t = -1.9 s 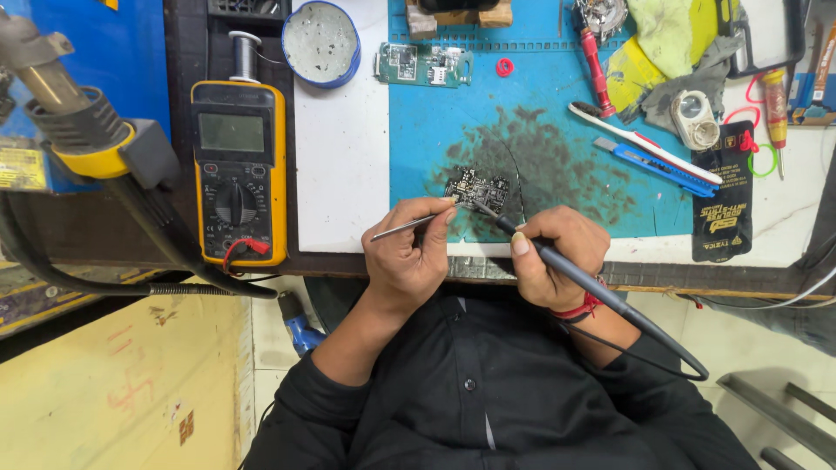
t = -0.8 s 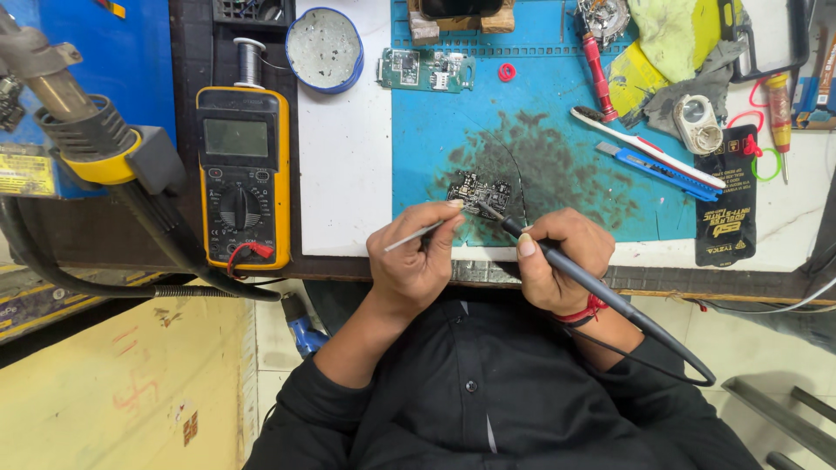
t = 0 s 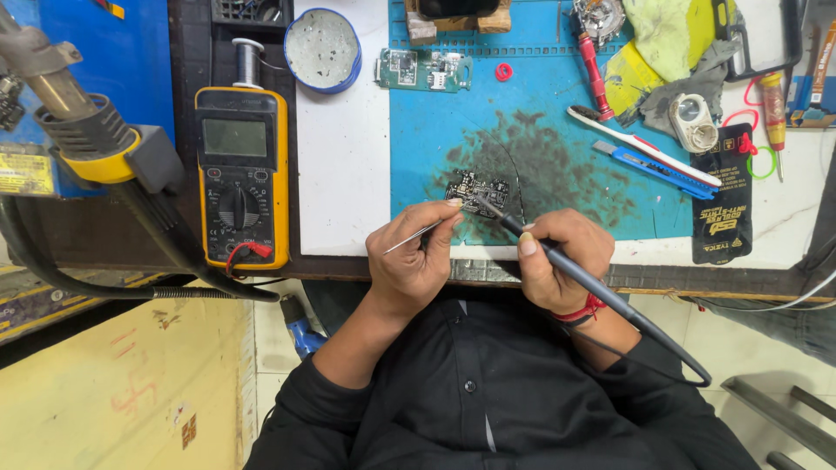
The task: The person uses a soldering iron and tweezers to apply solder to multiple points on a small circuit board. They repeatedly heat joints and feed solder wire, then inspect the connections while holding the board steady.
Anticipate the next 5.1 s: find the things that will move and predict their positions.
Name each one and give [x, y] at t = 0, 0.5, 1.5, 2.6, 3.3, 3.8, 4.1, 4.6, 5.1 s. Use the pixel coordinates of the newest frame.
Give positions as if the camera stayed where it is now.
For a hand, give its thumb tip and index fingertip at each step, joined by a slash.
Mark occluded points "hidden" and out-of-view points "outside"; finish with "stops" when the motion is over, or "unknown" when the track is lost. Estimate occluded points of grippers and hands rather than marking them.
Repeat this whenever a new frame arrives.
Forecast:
grey soldering iron: [556, 257] [521, 229] [546, 262] stops
right hand: [526, 229]/[534, 228] [502, 216]/[509, 186] [515, 233]/[522, 229] stops

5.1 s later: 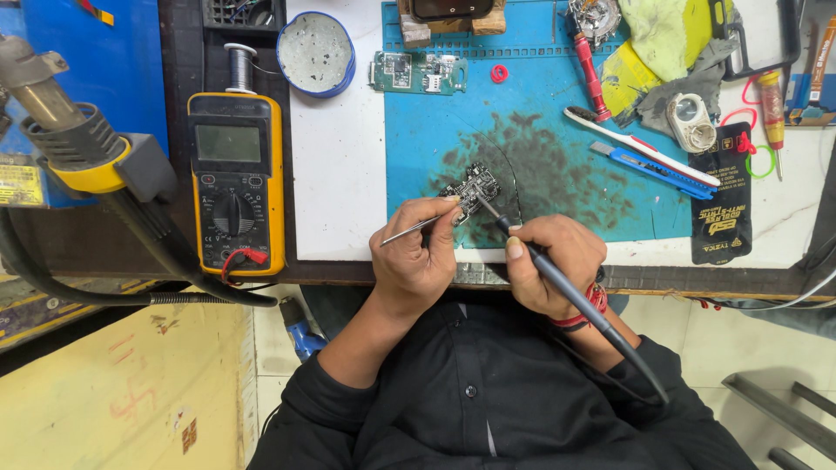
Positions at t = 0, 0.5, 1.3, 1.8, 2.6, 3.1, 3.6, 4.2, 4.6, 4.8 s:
grey soldering iron: [543, 264] [542, 263] [622, 242] [628, 250] [639, 264] [598, 254] [543, 266] [546, 264] stops
metal tweezers: [422, 223] [420, 224] [390, 187] [340, 151] stops
left hand: [457, 209]/[449, 201] [455, 208]/[447, 200] [405, 193]/[394, 178] [409, 357]/[392, 333] [476, 266]/[470, 266] [471, 271]/[459, 287] [462, 225]/[444, 185] stops
right hand: [513, 236]/[522, 232] [512, 235]/[519, 231] [591, 217]/[629, 191] unknown

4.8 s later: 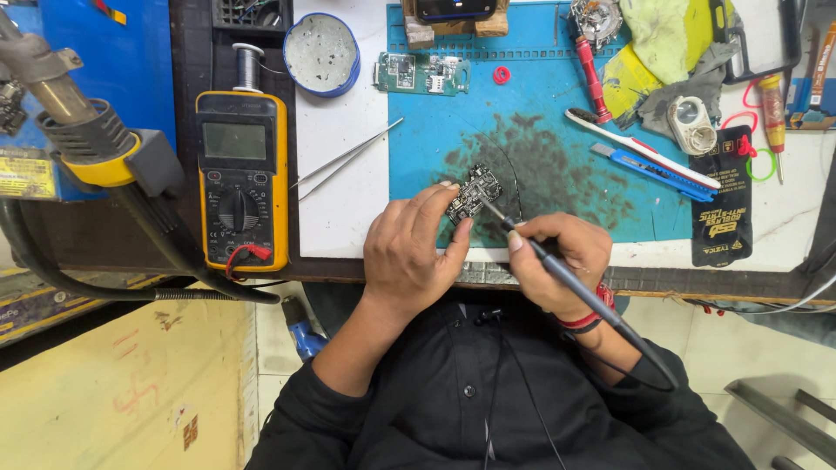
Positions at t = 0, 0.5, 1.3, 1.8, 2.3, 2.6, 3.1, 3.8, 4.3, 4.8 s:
grey soldering iron: [550, 262] [568, 200] [606, 69] [571, 253] [564, 259] [559, 259] [557, 255] [551, 250] [563, 230] [554, 222]
small black circuit board: [473, 195] [477, 187] [479, 187] [473, 187] [472, 189] [473, 188] [473, 188] [471, 185] [463, 179] [463, 179]
left hand: [465, 220]/[452, 185] [471, 215]/[458, 179] [479, 218]/[459, 178] [470, 216]/[452, 179] [464, 220]/[450, 182] [466, 222]/[452, 184] [467, 219]/[454, 184] [466, 216]/[450, 181] [446, 167]/[436, 132] [403, 63]/outside

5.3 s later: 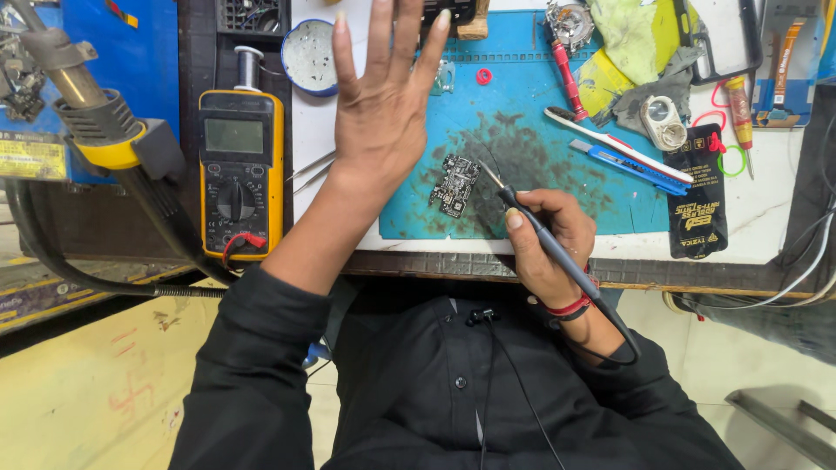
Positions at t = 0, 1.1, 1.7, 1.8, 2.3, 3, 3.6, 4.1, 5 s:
grey soldering iron: [541, 231] [537, 245] [536, 246] [534, 246] [533, 246] [536, 238] [559, 240] [553, 258] [549, 259]
metal tweezers: [312, 170] [312, 170] [312, 170] [312, 170] [312, 170] [341, 156] [397, 206] [411, 211] [420, 210]
left hand: [397, 88]/[431, 29] [422, 68]/outside [458, 85]/[459, 6] [457, 85]/[444, 6] [452, 64]/outside [332, 174]/[322, 155] [407, 204]/[399, 187] [441, 211]/[438, 200] [451, 212]/[447, 204]
right hand: [513, 212]/[525, 196] [503, 218]/[512, 207] [501, 219]/[510, 207] [501, 220]/[509, 208] [500, 221]/[510, 208] [501, 216]/[516, 196] [523, 222]/[524, 209] [519, 233]/[525, 234] [515, 235]/[521, 237]

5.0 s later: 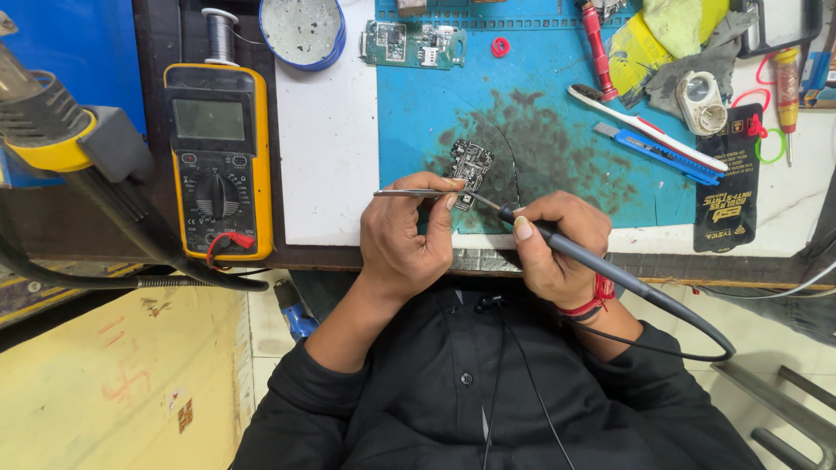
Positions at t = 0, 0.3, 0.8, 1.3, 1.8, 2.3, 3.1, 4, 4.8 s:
grey soldering iron: [558, 243] [558, 242] [564, 233] [497, 190] [529, 209] [563, 246] [560, 247] [568, 228] [543, 0]
metal tweezers: [419, 193] [420, 193] [421, 190] [372, 191] [397, 226] [417, 206] [421, 208] [426, 200] [420, 179]
left hand: [452, 193]/[448, 184] [453, 192]/[449, 184] [451, 192]/[447, 182] [417, 185]/[401, 166] [434, 189]/[430, 173] [455, 195]/[449, 185] [459, 196]/[452, 190] [464, 192]/[457, 181] [464, 171]/[455, 164]
right hand: [521, 217]/[527, 219] [521, 217]/[527, 218] [527, 204]/[529, 189] [447, 196]/[488, 136] [494, 197]/[523, 154] [529, 220]/[536, 212] [521, 220]/[531, 213] [534, 198]/[539, 179] outside

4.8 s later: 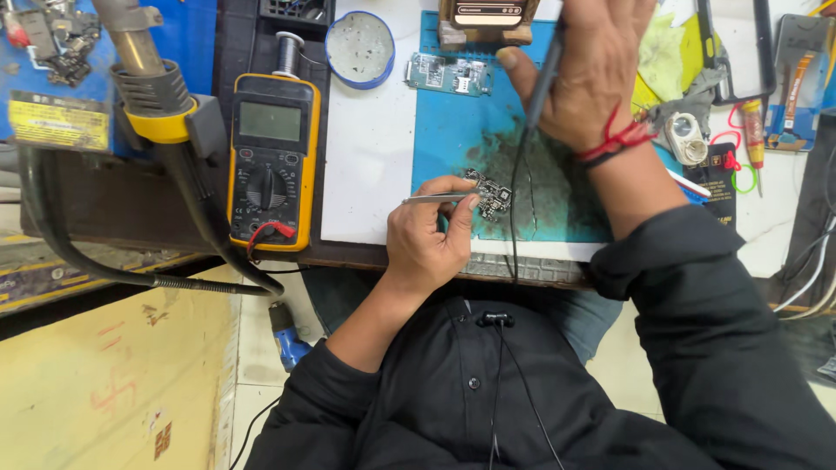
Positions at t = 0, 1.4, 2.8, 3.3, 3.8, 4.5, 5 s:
grey soldering iron: [551, 59] [576, 264] [522, 234] [546, 194] [534, 75] [593, 240] [535, 202]
metal tweezers: [439, 198] [441, 223] [427, 211] [352, 71] [374, 98] [399, 144] [493, 253]
small black circuit board: [487, 196] [487, 196] [479, 198] [470, 189] [470, 189] [470, 189] [463, 192]
left hand: [475, 196]/[467, 190] [475, 217]/[470, 208] [463, 207]/[457, 195] [363, 86]/[338, 61] [381, 105]/[360, 74] [421, 157]/[425, 117] [471, 255]/[454, 252]
right hand: [507, 53]/outside [544, 236]/[548, 237] [489, 227]/[505, 190] [506, 174]/[516, 143] [494, 69]/outside [538, 236]/[585, 197] [507, 198]/[528, 163]

